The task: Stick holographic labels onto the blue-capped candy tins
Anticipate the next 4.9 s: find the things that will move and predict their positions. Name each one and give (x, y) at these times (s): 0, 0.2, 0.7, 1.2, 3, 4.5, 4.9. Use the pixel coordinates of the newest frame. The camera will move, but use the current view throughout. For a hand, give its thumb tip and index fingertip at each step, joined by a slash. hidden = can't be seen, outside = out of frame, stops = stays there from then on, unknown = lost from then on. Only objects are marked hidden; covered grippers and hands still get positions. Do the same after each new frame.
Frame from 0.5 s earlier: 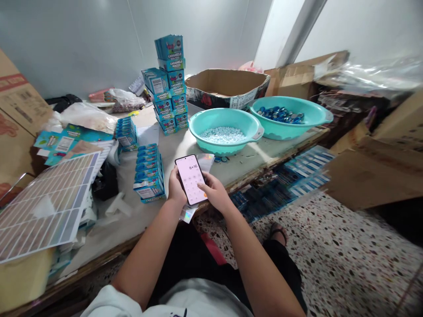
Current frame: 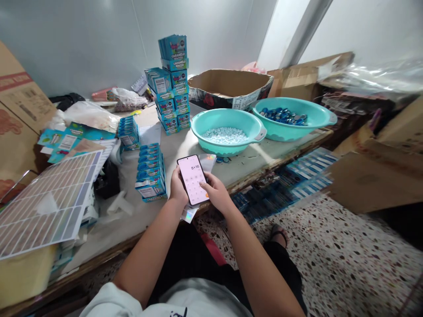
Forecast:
right hand: (198, 183)/(196, 173) (199, 182)/(196, 175) (198, 178)/(198, 177) (198, 178)/(199, 177) (196, 168)/(197, 173) (202, 175)/(200, 172) (204, 177)/(200, 171)

